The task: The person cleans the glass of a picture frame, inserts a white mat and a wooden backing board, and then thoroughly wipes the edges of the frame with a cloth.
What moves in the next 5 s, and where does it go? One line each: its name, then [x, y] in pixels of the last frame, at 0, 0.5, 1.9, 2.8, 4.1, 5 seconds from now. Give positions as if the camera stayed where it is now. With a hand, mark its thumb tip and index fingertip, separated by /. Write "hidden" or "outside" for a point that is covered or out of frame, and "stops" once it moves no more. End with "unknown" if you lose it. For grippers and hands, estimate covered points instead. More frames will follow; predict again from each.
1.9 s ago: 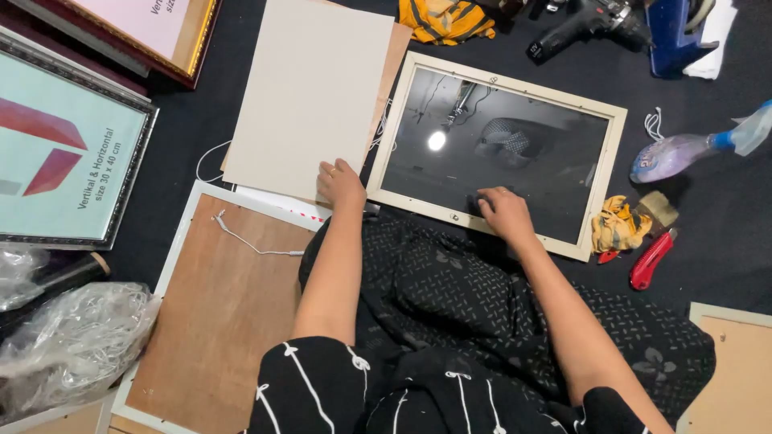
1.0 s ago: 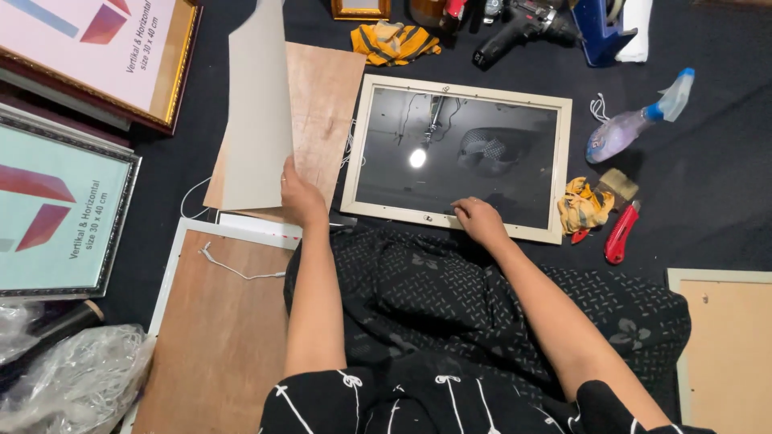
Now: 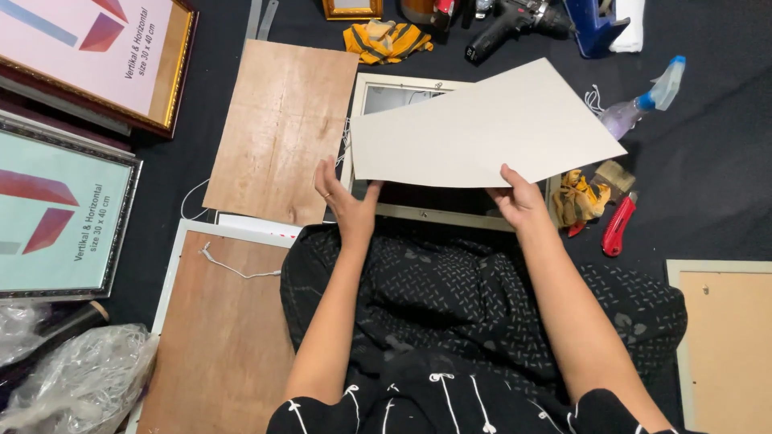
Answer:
white mat sheet: [482, 133] [488, 103] [460, 151] [456, 143] [454, 151] [456, 151]
left hand: [379, 181]/[333, 159] [359, 165]/[355, 160] [360, 175]/[342, 176] [358, 175]/[344, 170] [349, 198]/[350, 188] [353, 195]/[336, 191]
right hand: [501, 163]/[506, 163] [530, 152]/[521, 144] [480, 184]/[472, 184] [573, 182]/[578, 182] [561, 206]/[557, 193] [549, 214]/[564, 204]

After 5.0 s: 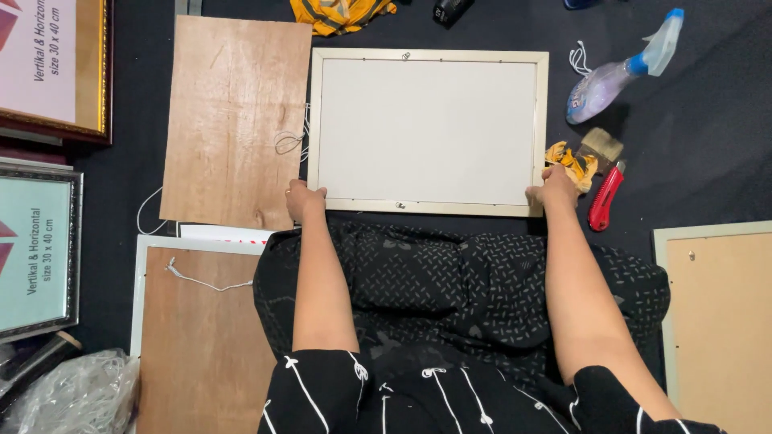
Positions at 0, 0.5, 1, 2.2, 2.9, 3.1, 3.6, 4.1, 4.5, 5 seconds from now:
plywood backing board: [236, 121] [236, 121] [236, 121] [233, 126] [172, 98] [210, 64] [414, 97] [420, 96] [423, 175] [424, 174]
left hand: [321, 189]/[303, 186] [321, 189]/[304, 187] [322, 186]/[304, 186] [261, 205]/[263, 214] [197, 206]/[197, 207] [196, 189]/[196, 185] [289, 158]/[292, 163] [282, 151]/[281, 142] [292, 158]/[295, 157] [282, 153]/[284, 148]
right hand: [530, 192]/[545, 180] [526, 190]/[549, 174] [522, 190]/[546, 175] [500, 177]/[506, 173] [501, 175]/[504, 171] [502, 164]/[502, 159] [556, 126]/[556, 108] [547, 134]/[557, 118] [523, 142]/[547, 140] [538, 138]/[551, 128]

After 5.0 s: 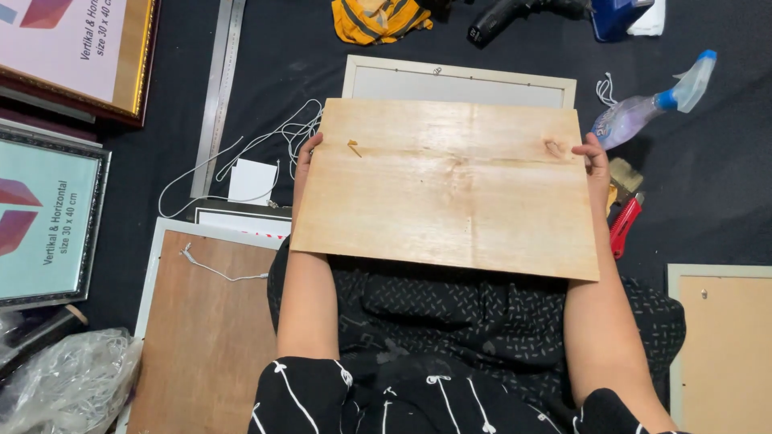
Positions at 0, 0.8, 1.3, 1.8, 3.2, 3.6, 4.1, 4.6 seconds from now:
plywood backing board: [448, 183] [472, 103] [457, 144] [456, 144] [454, 143] stops
left hand: [315, 148]/[318, 144] [348, 158]/[337, 155] [340, 178]/[336, 173] [344, 180]/[338, 175] [357, 184]/[342, 174] [363, 187]/[342, 175] [364, 188]/[341, 174] [386, 200]/[343, 169]
right hand: [563, 159]/[577, 151] [586, 159]/[582, 158] [564, 190]/[577, 172] [560, 188]/[568, 174] [549, 193]/[558, 177] [541, 195]/[557, 177] [551, 200]/[555, 187] [521, 221]/[547, 175]

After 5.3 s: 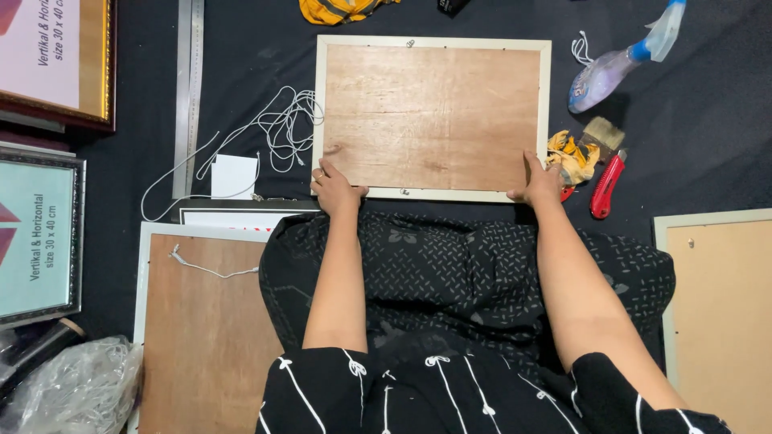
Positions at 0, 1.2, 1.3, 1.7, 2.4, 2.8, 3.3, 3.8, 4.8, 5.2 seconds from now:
left hand: [366, 191]/[320, 161] [353, 179]/[317, 159] [354, 180]/[317, 161] [352, 180]/[317, 162] [349, 185]/[321, 166] [335, 184]/[325, 167] [335, 176]/[312, 171] [347, 164]/[313, 144] [388, 119]/[377, 61] [382, 132]/[377, 64]
right hand: [507, 195]/[529, 151] [511, 193]/[528, 151] [511, 193]/[528, 150] [510, 194]/[528, 152] [510, 194]/[528, 151] [507, 195]/[530, 156] [498, 179]/[538, 146] [497, 178]/[535, 141] [466, 178]/[478, 138] [465, 179]/[477, 140]

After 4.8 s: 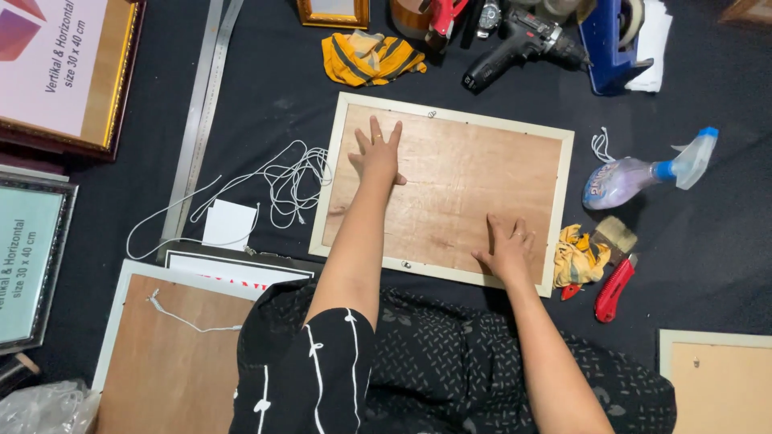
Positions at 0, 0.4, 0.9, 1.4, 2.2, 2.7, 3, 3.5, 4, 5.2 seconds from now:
left hand: [402, 185]/[398, 126] [393, 197]/[398, 129] [383, 241]/[363, 194] [382, 231]/[362, 202] [323, 259]/[310, 252] [288, 277]/[284, 259] [346, 268]/[339, 249] [330, 281]/[320, 261] [356, 305]/[352, 284] [407, 269]/[398, 227]
right hand: [474, 254]/[491, 215] [473, 256]/[490, 217] [473, 254]/[490, 218] [480, 247]/[496, 218] [486, 269]/[488, 256] [468, 272]/[464, 259] [459, 267]/[454, 254] [462, 277]/[446, 263] [440, 255]/[432, 243] [426, 256]/[433, 226]

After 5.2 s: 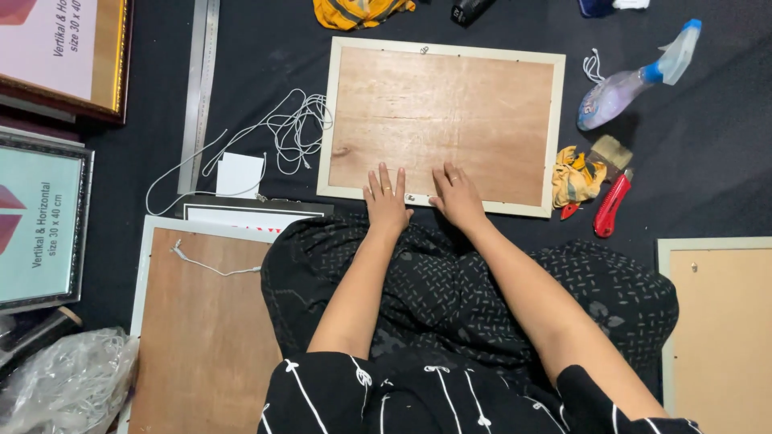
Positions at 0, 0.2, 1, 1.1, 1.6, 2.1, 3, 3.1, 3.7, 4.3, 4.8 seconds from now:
long tangled white cord: [296, 129] [296, 129] [296, 129] [296, 129] [296, 129] [296, 129] [296, 129] [296, 129] [296, 129] [290, 126] [275, 134]
left hand: [412, 212]/[400, 171] [416, 212]/[400, 172] [372, 161]/[352, 148] [365, 144]/[352, 131] [352, 105]/[335, 88] [351, 105]/[339, 87] [349, 104]/[341, 88] [349, 103]/[341, 87] [354, 106]/[334, 84] [311, 163]/[307, 147] [247, 152]/[251, 151]
right hand: [430, 198]/[434, 168] [431, 198]/[434, 170] [432, 183]/[434, 158] [432, 182]/[435, 157] [430, 173]/[432, 148] [428, 172]/[431, 148] [428, 172]/[431, 148] [428, 171]/[430, 147] [427, 173]/[430, 147] [431, 178]/[432, 152] [434, 181]/[433, 153]

